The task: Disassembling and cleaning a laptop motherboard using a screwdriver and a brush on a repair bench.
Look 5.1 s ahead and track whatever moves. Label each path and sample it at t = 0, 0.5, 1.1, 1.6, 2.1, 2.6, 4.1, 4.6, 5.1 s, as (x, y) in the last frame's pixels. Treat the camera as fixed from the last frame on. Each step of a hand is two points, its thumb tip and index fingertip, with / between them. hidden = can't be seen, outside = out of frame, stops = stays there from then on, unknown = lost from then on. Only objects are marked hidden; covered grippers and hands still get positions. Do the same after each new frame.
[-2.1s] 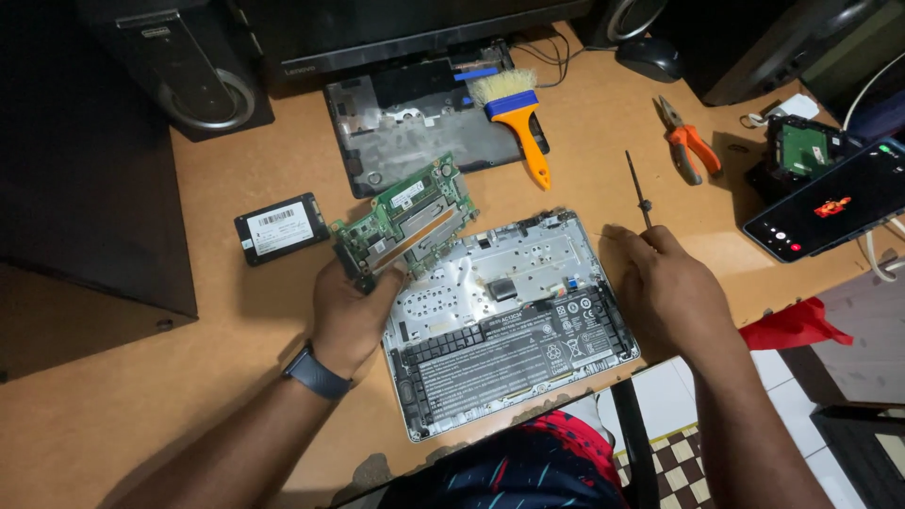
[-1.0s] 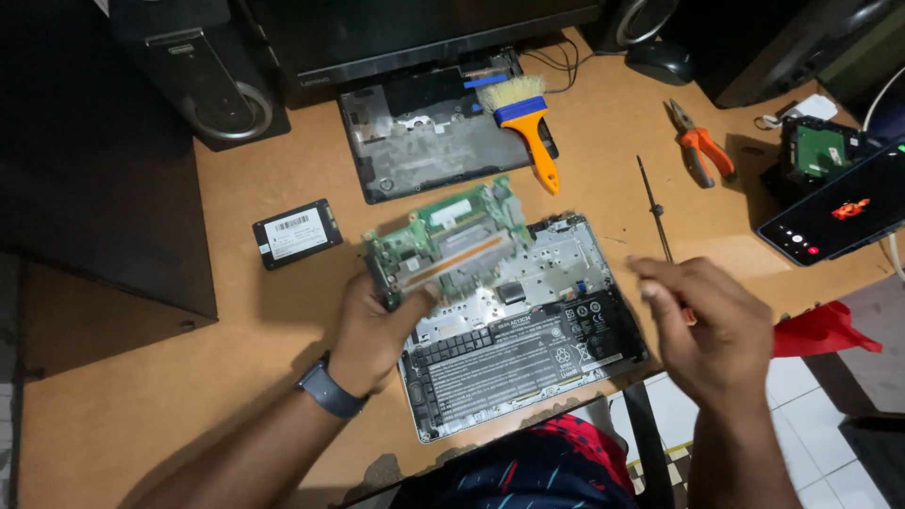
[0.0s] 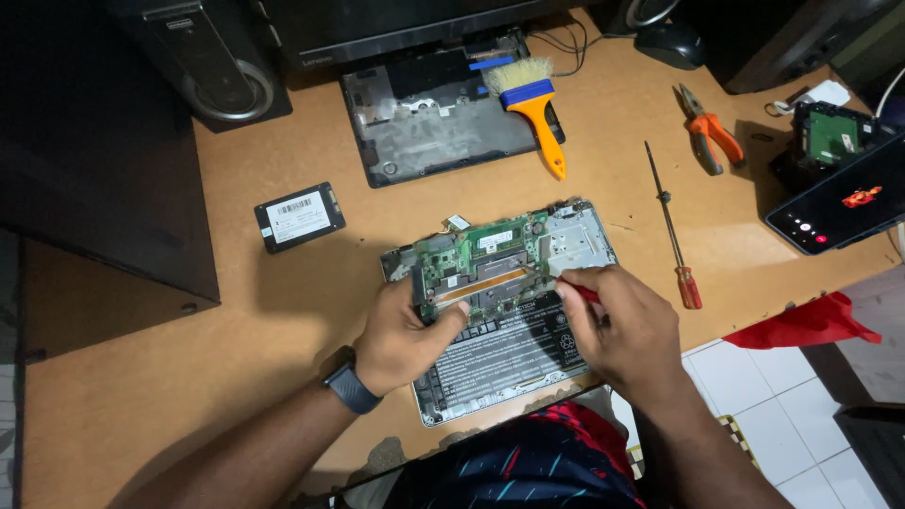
green laptop motherboard with copper heat pipe: (481, 270) (479, 274) (479, 275) (480, 271) (480, 270) (464, 269) stops
small red-handled precision screwdriver: (574, 288) (557, 291) (556, 285) (556, 278) (567, 274) (565, 276) (561, 275) (560, 266) (562, 260)
left hand: (468, 295)/(470, 299) (457, 303)/(453, 319) (458, 301)/(458, 311) (460, 302)/(459, 303) (469, 312)/(464, 263) (450, 330)/(445, 271) (445, 322)/(436, 250) stops
right hand: (561, 284)/(562, 275) (557, 288)/(543, 298) (544, 283)/(542, 290) (565, 283)/(545, 296) (570, 275)/(548, 286) (549, 273)/(544, 264) (559, 275)/(538, 270) (549, 274)/(558, 249) (555, 261)/(554, 243)

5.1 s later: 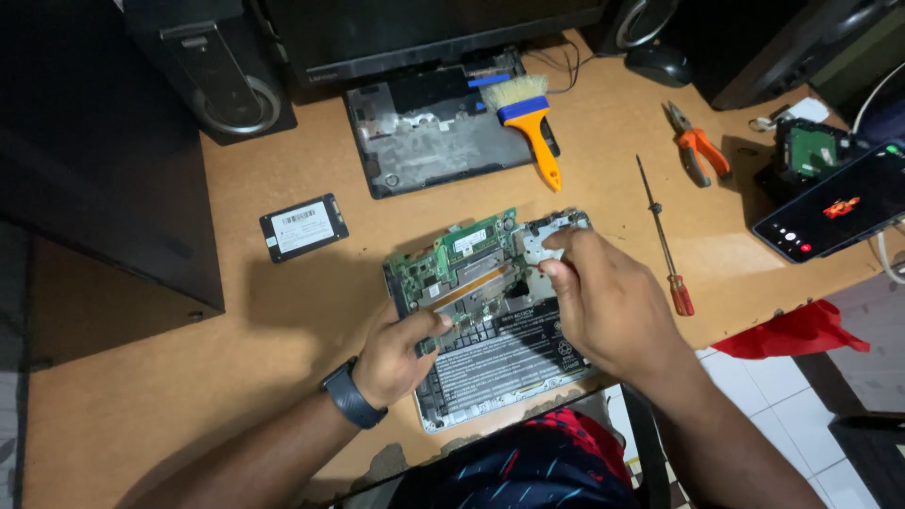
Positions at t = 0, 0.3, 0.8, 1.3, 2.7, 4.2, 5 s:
left hand: (443, 325)/(436, 264) (442, 325)/(437, 265) (439, 325)/(437, 268) (438, 327)/(437, 273) (436, 333)/(439, 285) stops
right hand: (551, 266)/(550, 250) (541, 273)/(552, 251) (546, 274)/(537, 261) stops

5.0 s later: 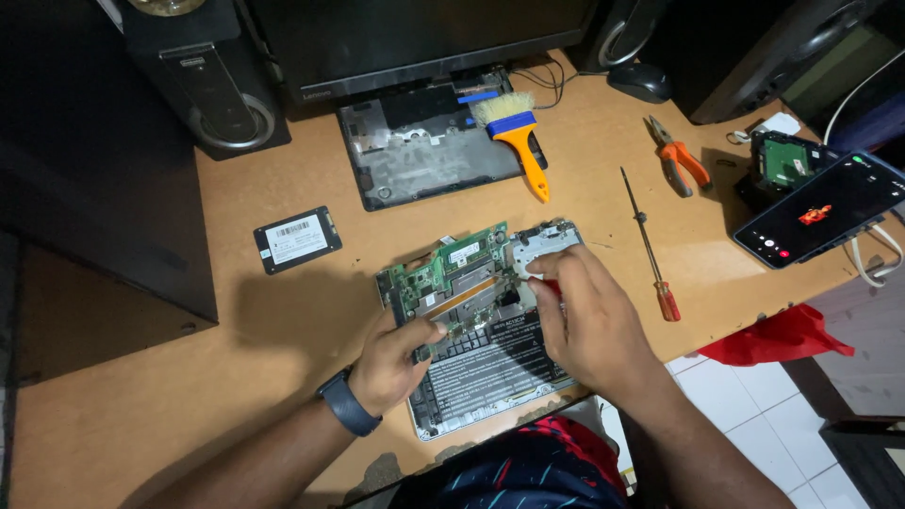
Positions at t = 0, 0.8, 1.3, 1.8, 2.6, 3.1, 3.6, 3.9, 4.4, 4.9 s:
left hand: (424, 344)/(428, 297) (425, 344)/(427, 295) (424, 342)/(427, 292) (428, 341)/(429, 288) (429, 341)/(431, 285) (431, 340)/(431, 283) (435, 336)/(433, 274) (427, 343)/(428, 298) (430, 342)/(429, 285) (424, 352)/(431, 315)
right hand: (536, 282)/(526, 270) (540, 283)/(536, 274) (552, 279)/(554, 272) (540, 285)/(543, 278) (532, 288)/(539, 282) (538, 285)/(545, 285) (536, 288)/(535, 281) stops

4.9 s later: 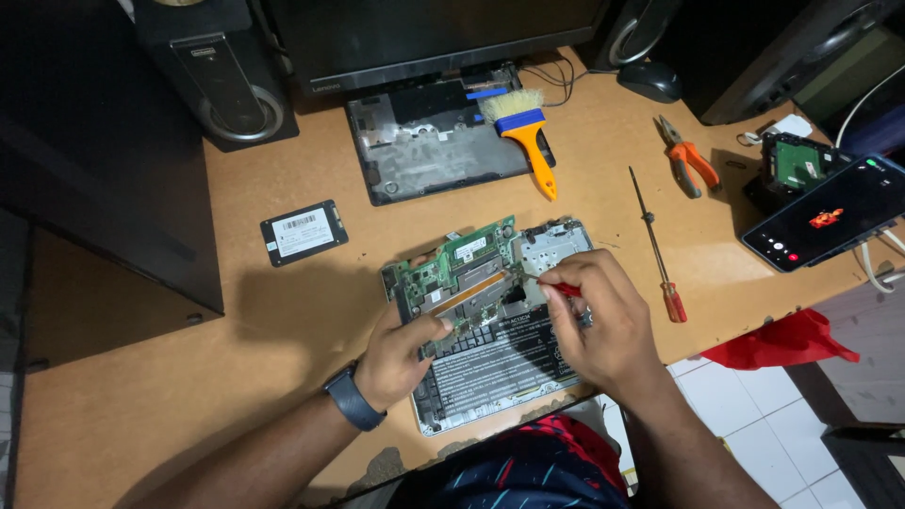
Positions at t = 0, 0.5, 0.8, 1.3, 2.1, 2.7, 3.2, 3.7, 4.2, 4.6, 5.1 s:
green laptop motherboard with copper heat pipe: (458, 279) (455, 276) (454, 272) (451, 273) (452, 273) (451, 274) (455, 274) (467, 283) (467, 284) (469, 286) (491, 299)
small red-handled precision screwdriver: (557, 287) (586, 269) (663, 257) (659, 263) (661, 264) (663, 264) (651, 274) (590, 295) stops
left hand: (429, 346)/(437, 309) (432, 339)/(441, 318) (436, 335)/(440, 321) (438, 344)/(437, 315) (436, 338)/(438, 316) (435, 337)/(437, 318) (432, 344)/(433, 318) (433, 357)/(441, 308) (438, 356)/(453, 334) (445, 360)/(457, 336) (477, 355)/(492, 273)
right hand: (545, 283)/(541, 277) (583, 271)/(578, 264) (660, 260)/(659, 243) (654, 271)/(656, 258) (641, 279)/(627, 254) (659, 270)/(659, 230) (643, 282)/(636, 267) (583, 297)/(582, 285) (589, 302)/(588, 287) (587, 302)/(586, 287) (586, 298)/(590, 303)

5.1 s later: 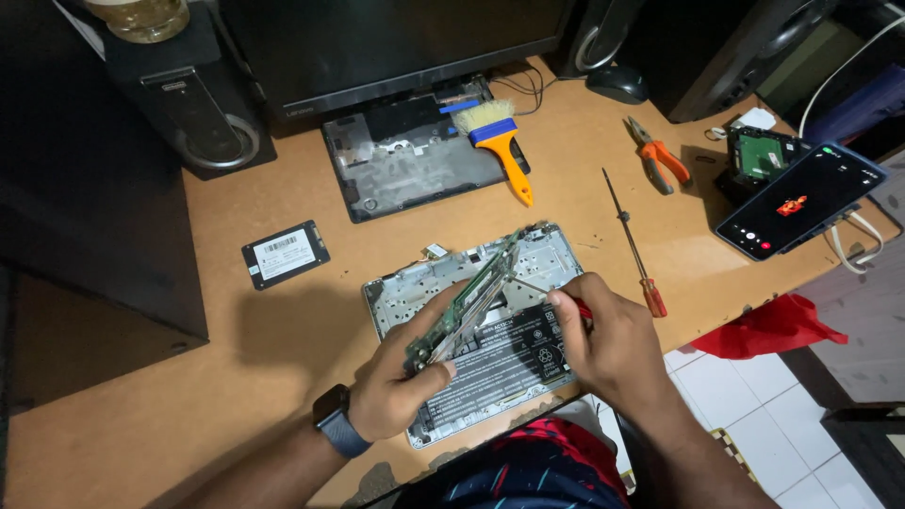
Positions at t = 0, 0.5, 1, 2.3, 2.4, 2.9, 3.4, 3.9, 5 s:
green laptop motherboard with copper heat pipe: (464, 307) (459, 302) (472, 321) (472, 334) stops
small red-handled precision screwdriver: (560, 298) (551, 296) (580, 314) (557, 316) hidden hidden hidden (556, 322) (563, 314)
left hand: (453, 363)/(464, 282) (445, 355)/(447, 286) (447, 372)/(458, 361) (439, 347)/(452, 335) (439, 347)/(450, 336) stops
right hand: (560, 299)/(564, 304) (563, 297)/(551, 304) (575, 325)/(579, 317) (553, 324)/(575, 332) (547, 332)/(558, 331) (552, 331)/(559, 333) (568, 344)/(562, 344) (564, 339)/(551, 323) (544, 328)/(546, 299)

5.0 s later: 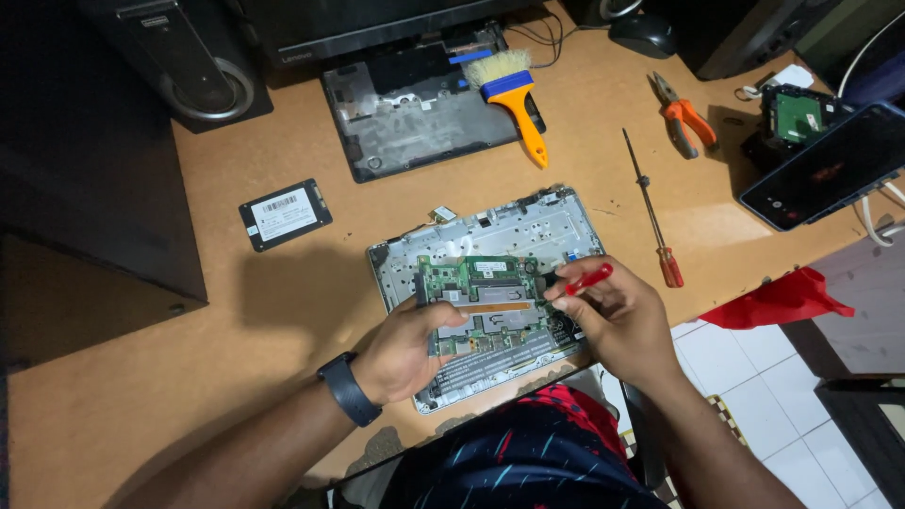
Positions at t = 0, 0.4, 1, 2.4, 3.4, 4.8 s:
small red-handled precision screwdriver: (578, 286) (582, 283) (584, 273) (665, 179) (670, 162) (693, 184)
left hand: (443, 321)/(454, 312) (444, 322)/(457, 310) (447, 321)/(453, 312) (442, 324)/(456, 310) (458, 315)/(450, 327) (460, 307)/(468, 297)
right hand: (558, 301)/(561, 270) (559, 299)/(558, 276) (559, 294)/(561, 265) (640, 189)/(646, 188) (640, 192)/(641, 186) (663, 178)/(649, 186)

